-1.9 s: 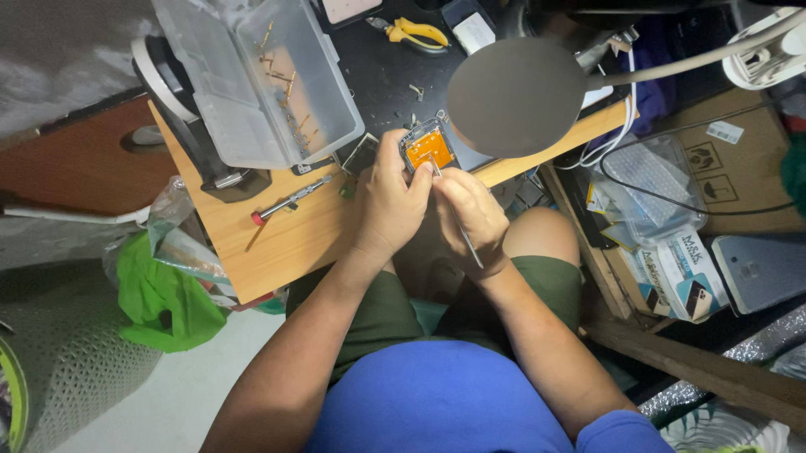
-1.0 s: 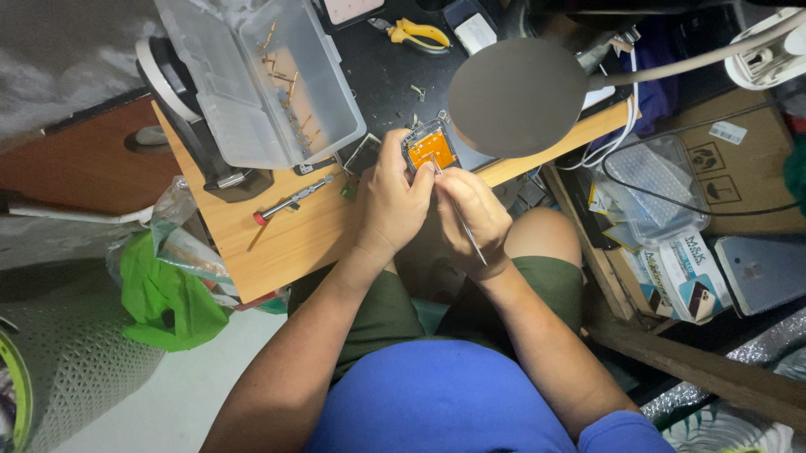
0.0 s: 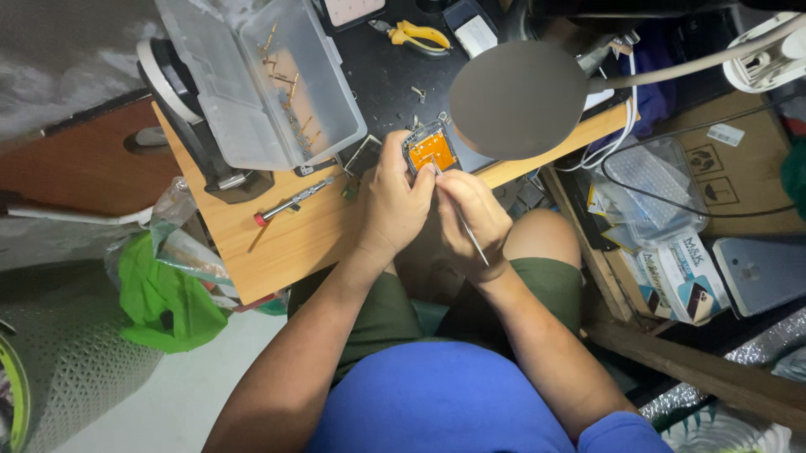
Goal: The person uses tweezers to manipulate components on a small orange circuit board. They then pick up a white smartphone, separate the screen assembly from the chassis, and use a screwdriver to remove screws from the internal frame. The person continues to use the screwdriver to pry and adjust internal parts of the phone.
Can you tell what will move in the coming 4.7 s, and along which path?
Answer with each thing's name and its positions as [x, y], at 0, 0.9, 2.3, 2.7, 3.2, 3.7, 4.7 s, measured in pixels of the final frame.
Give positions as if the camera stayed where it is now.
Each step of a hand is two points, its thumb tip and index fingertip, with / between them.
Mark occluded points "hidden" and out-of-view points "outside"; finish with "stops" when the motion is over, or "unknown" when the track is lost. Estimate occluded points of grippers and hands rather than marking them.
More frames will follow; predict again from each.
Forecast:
black phone frame with orange circuit board: [432, 157] [433, 158] [441, 177] [449, 190] [446, 193] [443, 201] [439, 202]
metal tweezers: [462, 220] [460, 222] [528, 207] [510, 199] [509, 202] [505, 203] [491, 204]
left hand: [428, 165]/[412, 137] [431, 167]/[415, 141] [438, 172]/[435, 144] [430, 176]/[432, 144] [434, 161]/[437, 146] [428, 153]/[430, 160] [446, 190]/[435, 163]
right hand: [441, 188]/[444, 176] [443, 191]/[445, 179] [504, 170]/[499, 156] [475, 178]/[483, 163] [472, 184]/[483, 168] [468, 189]/[476, 174] [458, 185]/[471, 165]

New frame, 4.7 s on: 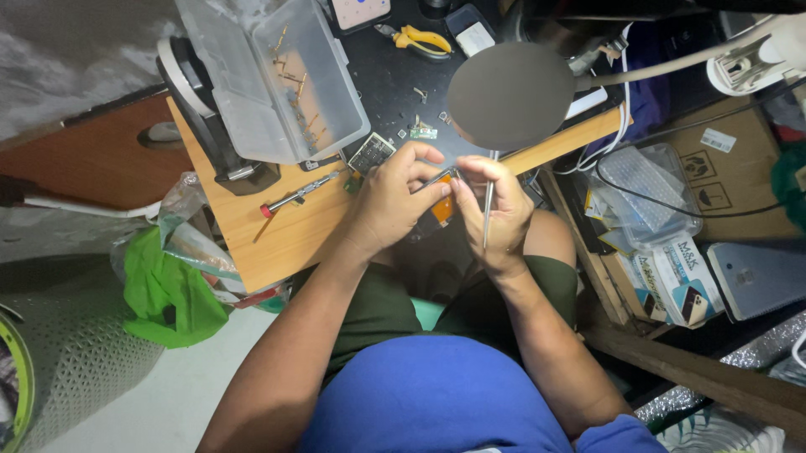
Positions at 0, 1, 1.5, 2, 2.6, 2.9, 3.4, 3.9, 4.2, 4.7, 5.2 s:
black phone frame with orange circuit board: [438, 199] [444, 183] [447, 170] [449, 175] [458, 175] [458, 177] [457, 176] [454, 182] [450, 179] [454, 186] [449, 190]
metal tweezers: [489, 201] [525, 200] [526, 199] [526, 199] [532, 196] [533, 198] [530, 200] [525, 204] [529, 193] [508, 201] [502, 200]
left hand: [445, 187]/[436, 162] [423, 187]/[427, 143] [418, 173]/[415, 127] [425, 167]/[421, 144] [434, 168]/[431, 151] [434, 171]/[427, 151] [433, 172]/[425, 156] [438, 169]/[435, 150] [431, 171]/[431, 157] [440, 176]/[437, 164] [448, 188]/[441, 176]
right hand: [457, 183]/[469, 163] [497, 170]/[502, 161] [498, 169]/[505, 162] [498, 167]/[507, 160] [502, 167]/[516, 157] [503, 170]/[515, 159] [501, 171]/[515, 161] [499, 171]/[514, 166] [493, 170]/[510, 158] [477, 175]/[487, 165] [471, 174]/[477, 164]

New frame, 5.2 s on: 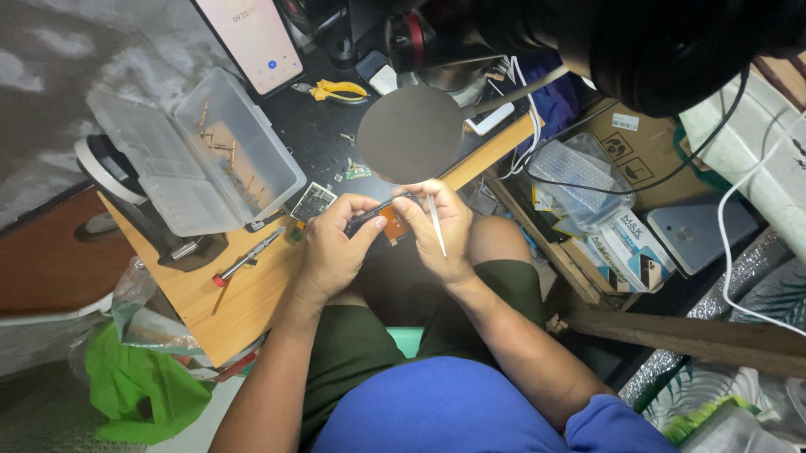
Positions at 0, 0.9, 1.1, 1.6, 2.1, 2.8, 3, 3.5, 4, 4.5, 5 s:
black phone frame with orange circuit board: [384, 220] [389, 227] [388, 229] [385, 223] [389, 226] [383, 237] [383, 235] [382, 232] [381, 232] [374, 229] [380, 219]
metal tweezers: [435, 219] [427, 220] [423, 220] [426, 226] [431, 224] [415, 224] [424, 221] [437, 215] [438, 217] [409, 227] [412, 225]
left hand: [382, 219]/[374, 208] [386, 216]/[380, 208] [385, 206]/[381, 203] [383, 203]/[382, 196] [376, 212]/[379, 201] [384, 211]/[374, 215] [385, 212]/[377, 212] [377, 212]/[378, 206] [375, 212]/[375, 205] [364, 206]/[374, 202] [368, 205]/[368, 202]
right hand: [400, 201]/[404, 191] [397, 201]/[394, 195] [395, 204]/[393, 196] [395, 208]/[396, 194] [402, 203]/[398, 195] [389, 201]/[392, 194] [394, 198]/[395, 192] [398, 191]/[388, 194] [398, 188]/[388, 192] [374, 221]/[377, 208] [375, 223]/[388, 189]

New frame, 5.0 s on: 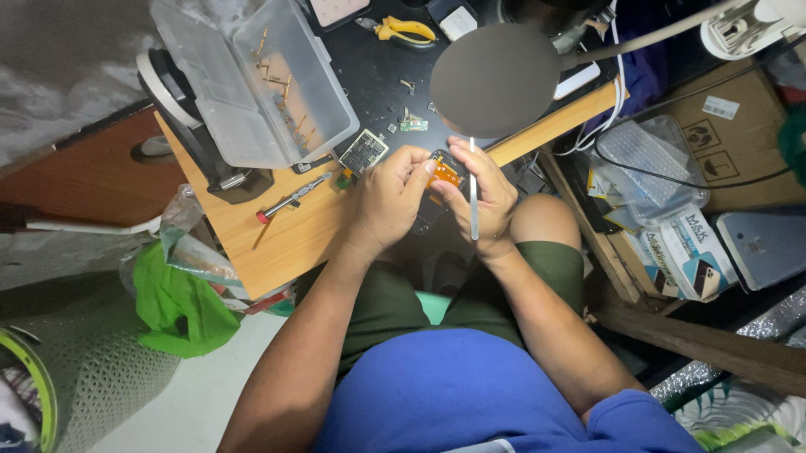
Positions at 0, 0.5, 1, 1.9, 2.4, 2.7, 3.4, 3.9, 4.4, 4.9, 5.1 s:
black phone frame with orange circuit board: [440, 179] [444, 179] [445, 181] [442, 181] [443, 181] [434, 184] [426, 177] [424, 177] [427, 172] [516, 196] [631, 224]
metal tweezers: [474, 190] [472, 189] [473, 189] [471, 189] [472, 189] [512, 186] [485, 185] [485, 176] [510, 153] [631, 215] [665, 233]
left hand: [430, 162]/[429, 159] [434, 168]/[432, 164] [435, 169]/[431, 165] [434, 170]/[430, 168] [434, 170]/[430, 167] [426, 159]/[423, 155] [408, 155]/[409, 133] [407, 155]/[407, 134] [410, 152]/[410, 129] [400, 180]/[391, 147] [395, 173]/[388, 151]
right hand: [434, 183]/[455, 147] [435, 183]/[455, 150] [435, 185]/[455, 151] [433, 186]/[453, 153] [434, 185]/[453, 151] [484, 162]/[477, 132] [451, 172]/[449, 158] [451, 164]/[446, 151] [484, 166]/[478, 148] [541, 203]/[541, 210] [645, 234]/[632, 238]

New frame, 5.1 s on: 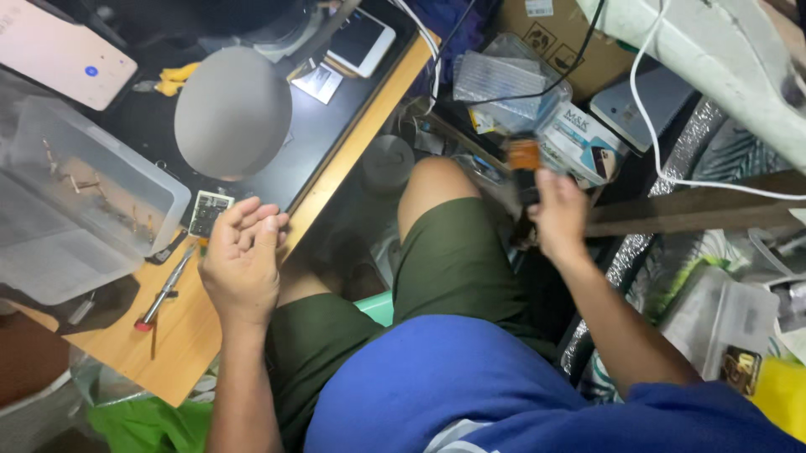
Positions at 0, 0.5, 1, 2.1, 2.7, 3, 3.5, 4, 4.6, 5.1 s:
black phone frame with orange circuit board: [525, 170] [601, 160] [592, 159] stops
metal tweezers: [561, 165] [636, 166] hidden [400, 61] [389, 172] [383, 236] [284, 188] [177, 124] [178, 137] [178, 137]
white smartphone with gold back: [359, 40] [359, 40] [359, 40] [410, 54] [389, 81] [317, 177] [234, 273] [217, 278] [238, 268] [289, 270]
left hand: [272, 220]/[258, 201] [293, 217]/[282, 198] [297, 218]/[284, 199] [300, 220]/[281, 198] [300, 216]/[285, 196] [320, 206]/[301, 168] [182, 253]/[242, 204] [168, 254]/[245, 209] [194, 240]/[269, 209] [299, 246]/[273, 198]
right hand: [545, 173]/[538, 179] [607, 164]/[611, 169] [430, 133]/[438, 122] [404, 68]/[409, 9] [426, 87]/[422, 74] [393, 188]/[377, 181] [312, 210]/[300, 196] [208, 125]/[196, 115] [227, 146]/[214, 135] [339, 298]/[317, 247]

